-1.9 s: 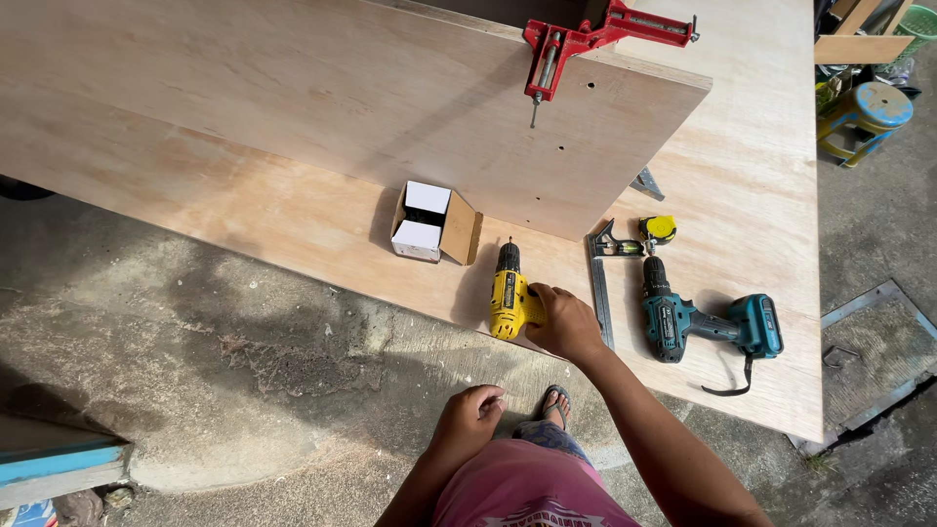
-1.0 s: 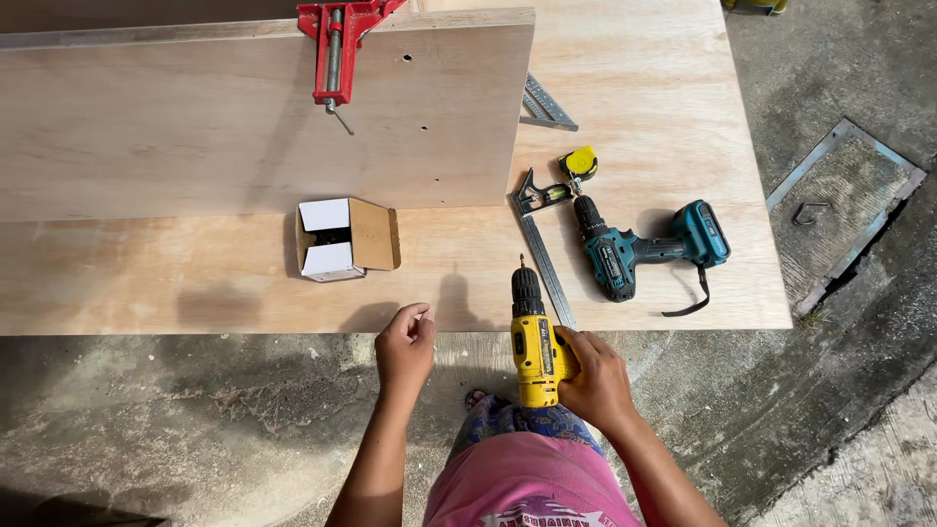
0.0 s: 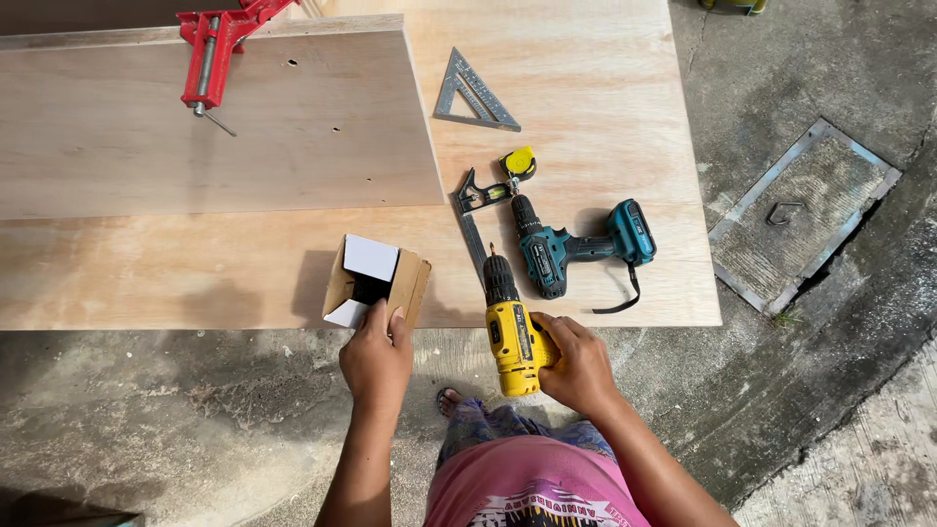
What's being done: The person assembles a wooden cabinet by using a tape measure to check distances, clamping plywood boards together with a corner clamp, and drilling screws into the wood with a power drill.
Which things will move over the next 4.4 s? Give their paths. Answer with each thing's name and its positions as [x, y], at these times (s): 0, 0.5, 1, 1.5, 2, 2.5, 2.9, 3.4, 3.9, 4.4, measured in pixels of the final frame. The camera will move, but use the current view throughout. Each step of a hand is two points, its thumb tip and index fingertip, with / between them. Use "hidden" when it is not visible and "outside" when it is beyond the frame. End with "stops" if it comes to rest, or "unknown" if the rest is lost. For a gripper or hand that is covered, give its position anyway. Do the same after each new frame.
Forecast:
yellow cordless drill: [515, 343] [722, 331] [815, 214] [819, 90] outside outside outside outside outside outside
small cardboard box of screws: [375, 284] [596, 250] [692, 154] [707, 66] [658, 34] outside outside outside outside outside
left hand: [397, 315]/[386, 304] [623, 286]/[613, 268] [724, 183]/[719, 172] [749, 83]/[742, 75] [708, 29]/[687, 27] outside outside outside outside outside
right hand: [558, 365]/[532, 316] [781, 350]/[758, 298] [880, 220]/[856, 171] [883, 88]/[855, 47] outside outside outside outside outside outside

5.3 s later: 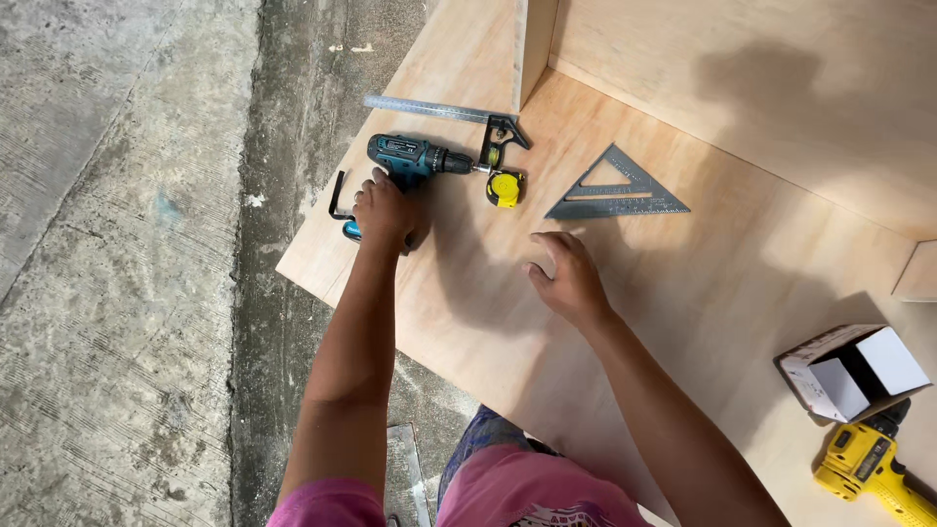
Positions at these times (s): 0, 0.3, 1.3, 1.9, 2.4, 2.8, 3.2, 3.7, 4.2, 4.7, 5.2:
teal cordless drill: [395, 176] [399, 180] [727, 412] [776, 444] [786, 461] stops
yellow and black tape measure: [505, 189] [506, 185] [924, 524] outside outside outside outside outside outside outside outside
left hand: [414, 200]/[384, 183] [416, 193]/[388, 191] [713, 433]/[702, 409] [770, 470]/[766, 432] outside/[857, 518] outside outside outside outside outside outside
right hand: [530, 269]/[533, 239] [500, 212]/[514, 166] outside/[913, 494] outside outside/[867, 494] outside outside outside outside outside outside

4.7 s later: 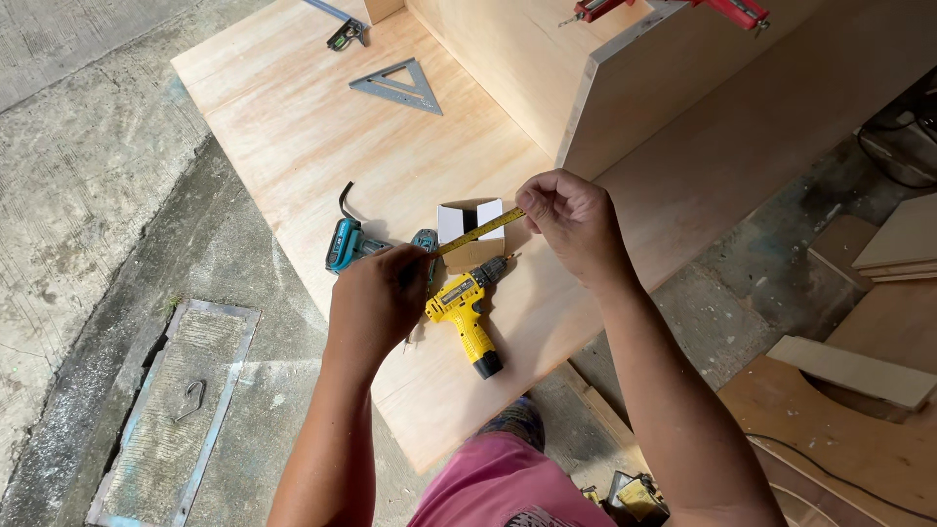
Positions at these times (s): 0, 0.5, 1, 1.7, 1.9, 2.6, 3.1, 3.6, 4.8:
yellow and black tape measure: [410, 272] [420, 195] [478, 150] [535, 107] [541, 106] [545, 109] [547, 108] [541, 111] [535, 112]
left hand: [423, 270]/[430, 261] [435, 177]/[441, 182] [485, 132]/[497, 141] [542, 95]/[541, 111] [543, 98]/[545, 113] [548, 98]/[550, 112] [552, 99]/[550, 99] [550, 101]/[550, 109] [540, 103]/[548, 121]
right hand: [521, 192]/[519, 195] [584, 189]/[577, 180] [600, 248]/[592, 245] [611, 254]/[602, 253] [611, 254]/[602, 252] [609, 255]/[599, 256] [606, 248]/[596, 248] [612, 218]/[600, 220] [608, 189]/[595, 195]

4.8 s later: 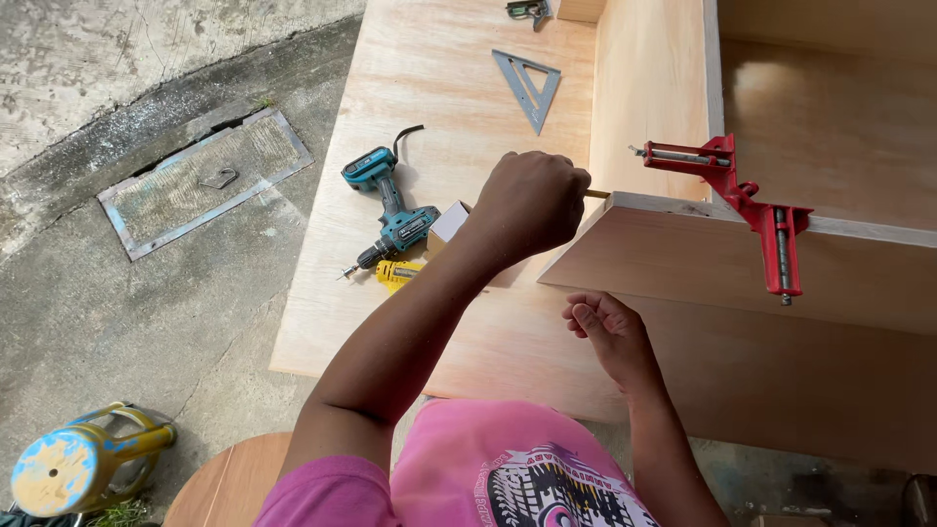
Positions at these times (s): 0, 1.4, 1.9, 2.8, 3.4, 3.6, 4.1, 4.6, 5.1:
yellow and black tape measure: [553, 196] [555, 195] [556, 195] [556, 197] [491, 184] [447, 233] [398, 364] [281, 345] [217, 186]
left hand: [562, 193]/[559, 212] [568, 196]/[564, 210] [570, 200]/[566, 209] [570, 203]/[566, 208] [503, 177]/[505, 197] [469, 227]/[483, 229] [425, 340]/[428, 347] [265, 232]/[277, 239] [166, 68]/[181, 77]
right hand: [578, 307]/[569, 302] [584, 268]/[590, 250] [578, 268]/[579, 254] [574, 274]/[572, 263] [556, 303]/[556, 295] [531, 317]/[531, 306] [379, 354]/[425, 321] [282, 315]/[280, 309] [221, 160]/[218, 173]

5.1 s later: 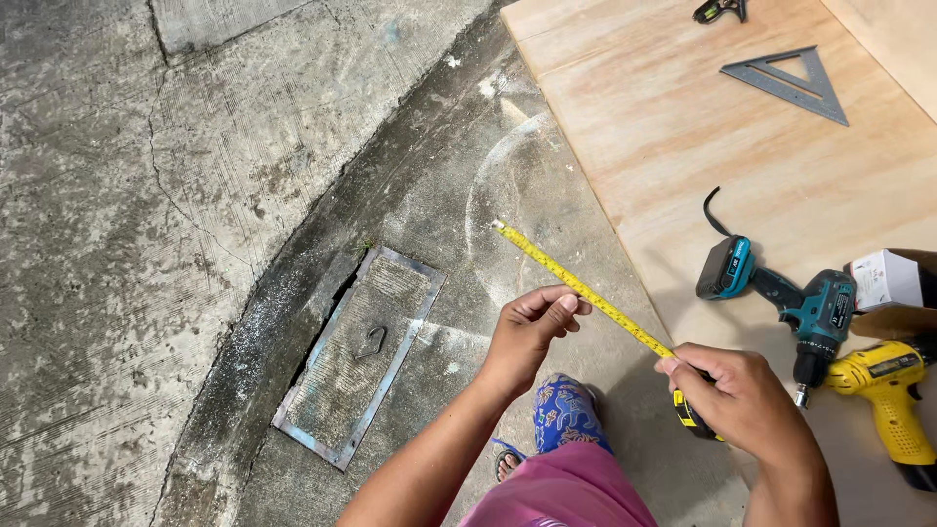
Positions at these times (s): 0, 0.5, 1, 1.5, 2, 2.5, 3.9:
yellow and black tape measure: [700, 405] [781, 106] outside outside outside outside [503, 133]
left hand: [573, 301]/[584, 301] [524, 142]/[527, 149] outside/[560, 4] outside outside/[630, 7] [633, 14]/[622, 28] [619, 25]/[625, 26]
right hand: [671, 369]/[667, 385] [808, 76]/[801, 107] outside outside outside outside [529, 136]/[528, 133]

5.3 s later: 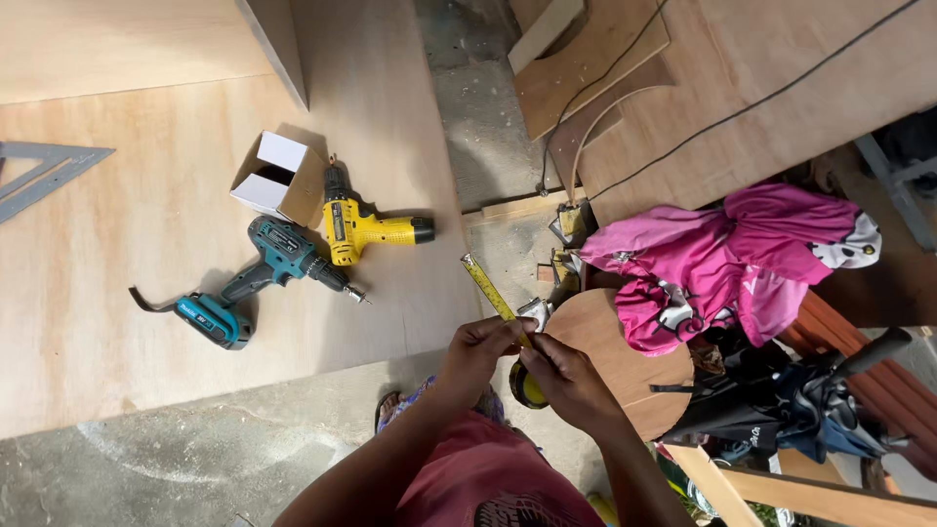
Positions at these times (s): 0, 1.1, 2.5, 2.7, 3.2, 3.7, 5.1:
yellow and black tape measure: [533, 381] [177, 30] [201, 18] [185, 2] outside [178, 6] [193, 14]
left hand: [520, 319]/[536, 320] [192, 75]/[206, 49] outside/[213, 6] outside/[208, 5] outside/[212, 3] outside/[206, 11] [202, 7]/[215, 18]
right hand: [528, 355]/[515, 359] outside outside outside outside outside outside

